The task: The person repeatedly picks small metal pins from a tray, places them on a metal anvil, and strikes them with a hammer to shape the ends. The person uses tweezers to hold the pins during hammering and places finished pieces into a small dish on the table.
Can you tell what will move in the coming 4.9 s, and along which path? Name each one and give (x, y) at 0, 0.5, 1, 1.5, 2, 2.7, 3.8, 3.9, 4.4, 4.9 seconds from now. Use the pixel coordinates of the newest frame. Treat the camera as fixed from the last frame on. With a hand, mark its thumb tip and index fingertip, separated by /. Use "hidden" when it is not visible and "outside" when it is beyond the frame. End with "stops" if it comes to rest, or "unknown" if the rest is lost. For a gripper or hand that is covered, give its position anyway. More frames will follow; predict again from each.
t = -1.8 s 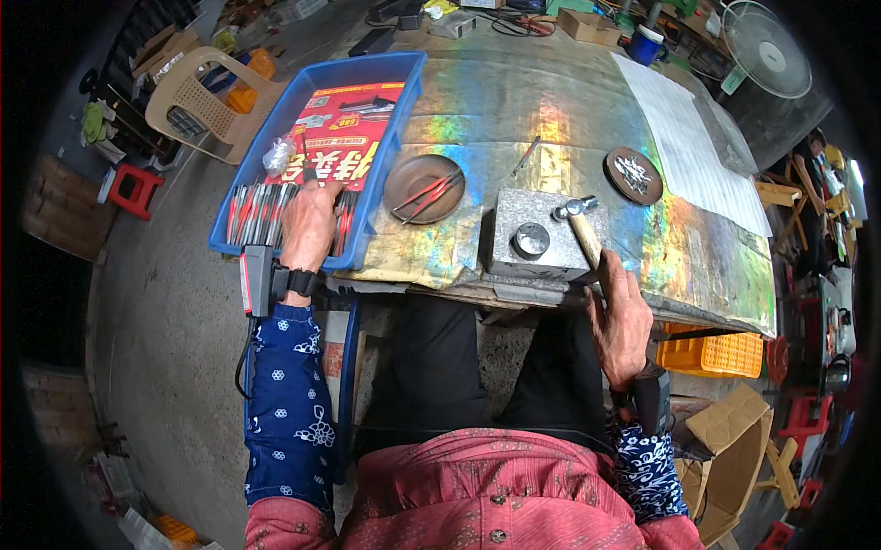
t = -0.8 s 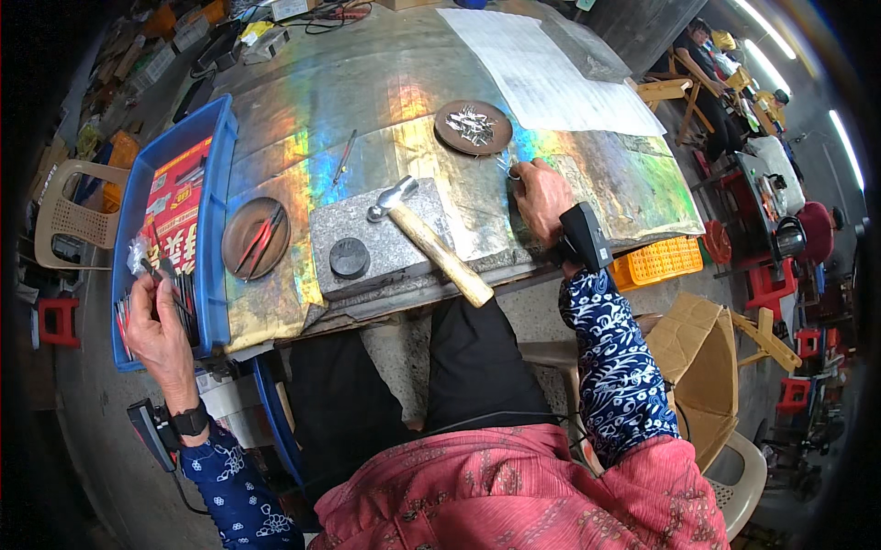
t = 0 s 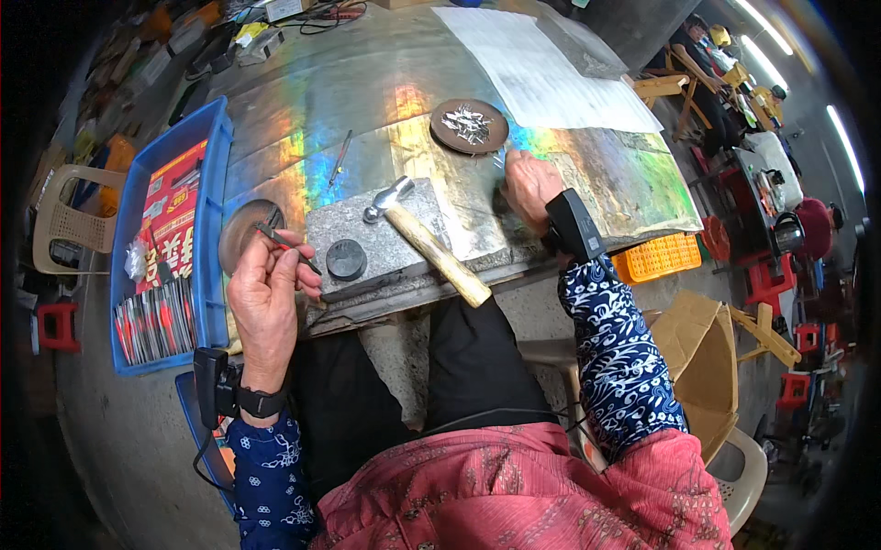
ball-peen hammer with wooden handle: (427, 245) (427, 245) (427, 245) (427, 245) (427, 245) (427, 245) (426, 228) (431, 224) (404, 250) (396, 238)
red and black tweezers: (286, 247) (303, 251) (306, 268) (306, 287) (301, 290) (294, 283) (339, 243) (339, 242) (348, 240) (350, 238)
small metal pin: hidden (495, 192) (417, 278) (369, 310) (363, 310) (357, 300) hidden hidden hidden hidden
left hand: (292, 247)/(298, 236) (314, 253)/(313, 244) (321, 272)/(322, 260) (314, 291)/(321, 272) (310, 295)/(314, 272) (311, 287)/(314, 271) (342, 253)/(337, 246) (345, 256)/(338, 244) (350, 254)/(342, 243) (351, 252)/(343, 243)
right hand: (506, 179)/(513, 171) (508, 200)/(500, 187) (424, 274)/(423, 268) (384, 316)/(381, 308) (376, 318)/(379, 313) (380, 311)/(385, 299) (462, 266)/(455, 225) (466, 259)/(458, 220) (468, 309)/(454, 254) (468, 295)/(450, 243)

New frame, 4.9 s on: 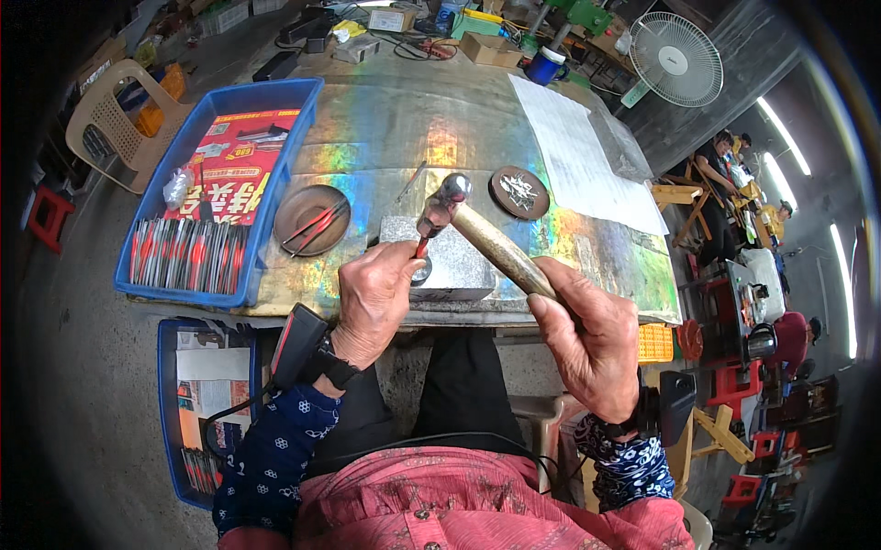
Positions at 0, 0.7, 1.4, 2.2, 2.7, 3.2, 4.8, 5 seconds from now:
ball-peen hammer with wooden handle: (501, 252) (522, 248) (472, 258) (472, 270) stops
red and black tweezers: (421, 247) (413, 245) (318, 221) (320, 230) stops
red and black tweezers: hidden hidden hidden hidden hidden (212, 236) (381, 236) (382, 238)
left hand: (417, 259)/(413, 249) (408, 256)/(410, 250) (313, 246)/(307, 242) (235, 236)/(236, 224) (240, 253)/(241, 218) (214, 250)/(216, 231) (389, 244)/(391, 237) (389, 249)/(388, 244)
right hand: (535, 306)/(534, 267) (545, 301)/(549, 266) (494, 305)/(496, 266) (485, 308)/(492, 263) (480, 308)/(493, 267) (520, 293)/(524, 281) (510, 263)/(516, 258) (516, 263)/(518, 259)

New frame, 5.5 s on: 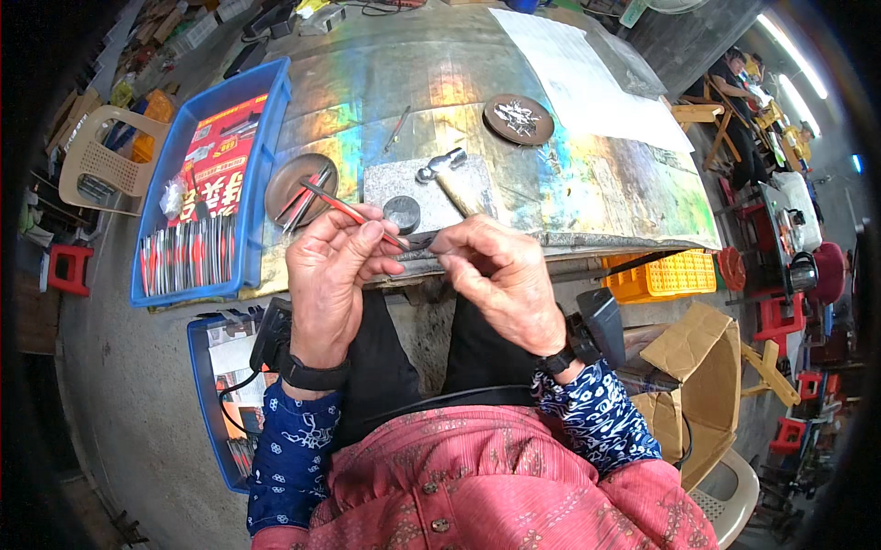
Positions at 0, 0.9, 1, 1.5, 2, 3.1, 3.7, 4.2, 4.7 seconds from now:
ball-peen hammer with wooden handle: (464, 206) (464, 206) (464, 206) (464, 206) (464, 206) (489, 180) (456, 175) (457, 174) (486, 183)
red and black tweezers: (354, 214) (353, 238) (355, 242) (341, 200) (363, 184) (405, 199) (410, 196) (411, 197) (367, 184)
small metal pin: (434, 250) (412, 267) (413, 272) (394, 230) (397, 215) hidden hidden hidden hidden
left hand: (370, 223)/(376, 209) (370, 246)/(375, 231) (374, 250)/(379, 235) (361, 207)/(365, 196) (385, 195)/(383, 187) (404, 207)/(398, 198) (405, 205)/(399, 194) (409, 211)/(402, 199) (373, 206)/(367, 195)
right hand: (453, 259)/(441, 247) (424, 273)/(431, 261) (421, 278)/(428, 269) (456, 239)/(467, 229) (486, 251)/(490, 204) (534, 233)/(542, 192) (519, 238)/(510, 185) (518, 238)/(516, 193) (533, 224)/(532, 188)

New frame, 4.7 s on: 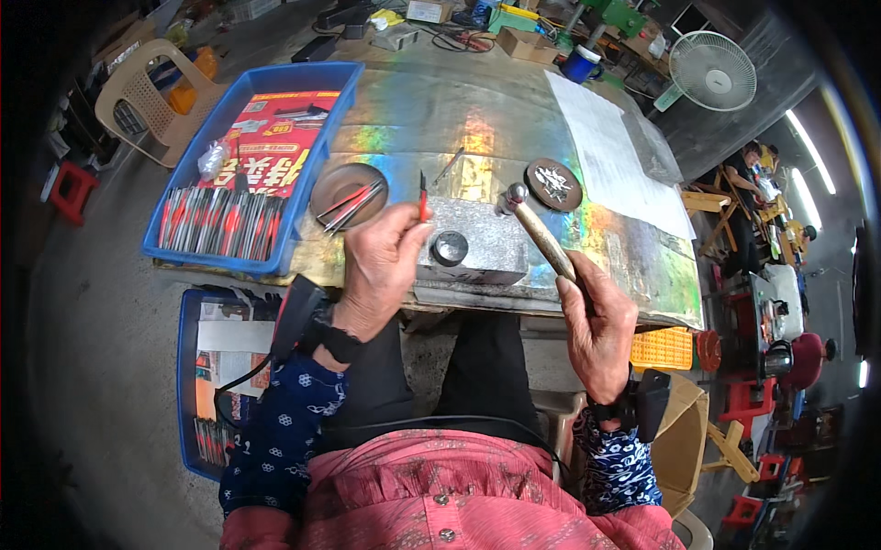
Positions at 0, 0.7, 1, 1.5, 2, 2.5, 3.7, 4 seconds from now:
ball-peen hammer with wooden handle: (544, 241) (506, 244) stops
red and black tweezers: (424, 210) (359, 200) (357, 191) (351, 196) (351, 196) (351, 196) hidden hidden
red and black tweezers: hidden hidden hidden hidden hidden (235, 207) (417, 212) (418, 220)
left hand: (425, 232)/(422, 220) (344, 224)/(348, 222) (347, 213)/(348, 213) (262, 202)/(262, 187) (261, 215)/(263, 191) (237, 214)/(231, 199) (424, 224)/(424, 214) (422, 232)/(423, 220)
right hand: (564, 281)/(570, 251) (517, 290)/(526, 251) (518, 285)/(527, 249) unknown

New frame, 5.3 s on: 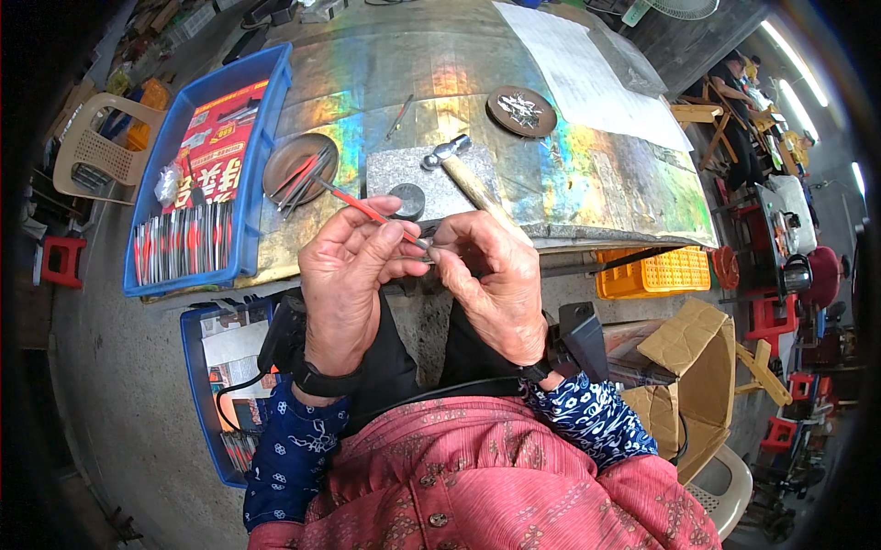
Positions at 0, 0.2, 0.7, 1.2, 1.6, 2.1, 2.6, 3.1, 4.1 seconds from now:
ball-peen hammer with wooden handle: (472, 188) (472, 188) (472, 188) (472, 188) (472, 188) (480, 169) (489, 165) (482, 160) (509, 164)
red and black tweezers: (372, 214) (370, 220) (365, 210) (368, 167) (372, 169) (401, 188) (412, 186) (415, 185) (373, 162)
small metal pin: (429, 250) (426, 251) (414, 238) (399, 200) (401, 202) hidden hidden hidden hidden
left hand: (388, 222)/(394, 200) (384, 228)/(394, 209) (380, 217)/(388, 205) (385, 181)/(390, 173) (388, 183)/(391, 176) (404, 197)/(401, 186) (408, 195)/(406, 182) (408, 195)/(406, 183) (379, 184)/(383, 171)
right hand: (443, 256)/(445, 237) (437, 260)/(444, 249) (431, 245)/(440, 237) (493, 231)/(499, 194) (490, 230)/(497, 190) (508, 207)/(511, 178) (540, 228)/(540, 170) (541, 232)/(535, 174) (549, 214)/(548, 177)

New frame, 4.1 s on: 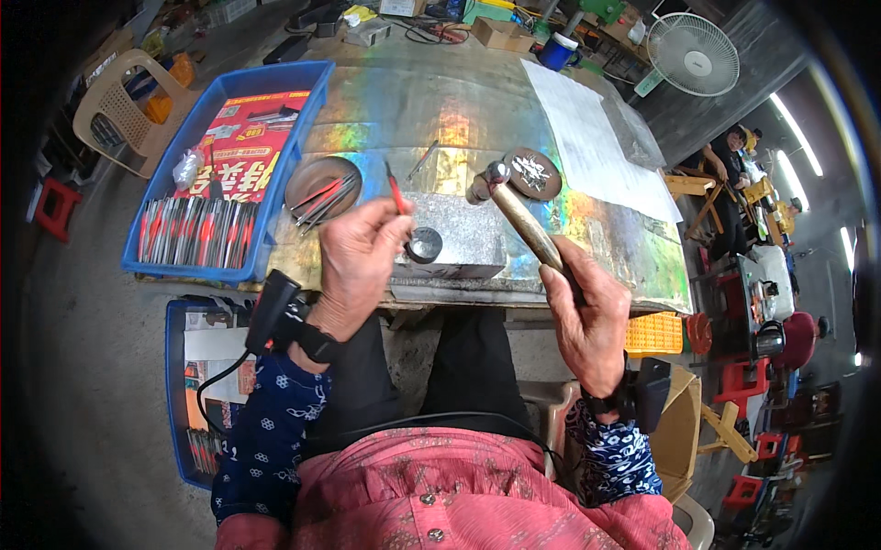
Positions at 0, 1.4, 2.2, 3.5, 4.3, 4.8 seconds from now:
ball-peen hammer with wooden handle: (527, 228) (485, 245) stops
red and black tweezers: (399, 199) (326, 196) (326, 196) (326, 196) hidden hidden
red and black tweezers: hidden hidden hidden (216, 229) (385, 215) (382, 215)
small metal pin: hidden hidden hidden hidden (530, 256) (487, 276)
left hand: (403, 222)/(408, 210) (269, 207)/(277, 187) (227, 223)/(229, 195) (217, 231)/(215, 227) (387, 206)/(385, 195) (397, 230)/(396, 221)
right hand: (552, 274)/(555, 242) (497, 285)/(508, 242) (494, 282)/(511, 251) (564, 228)/(569, 236) (536, 262)/(536, 249) (493, 284)/(497, 275)

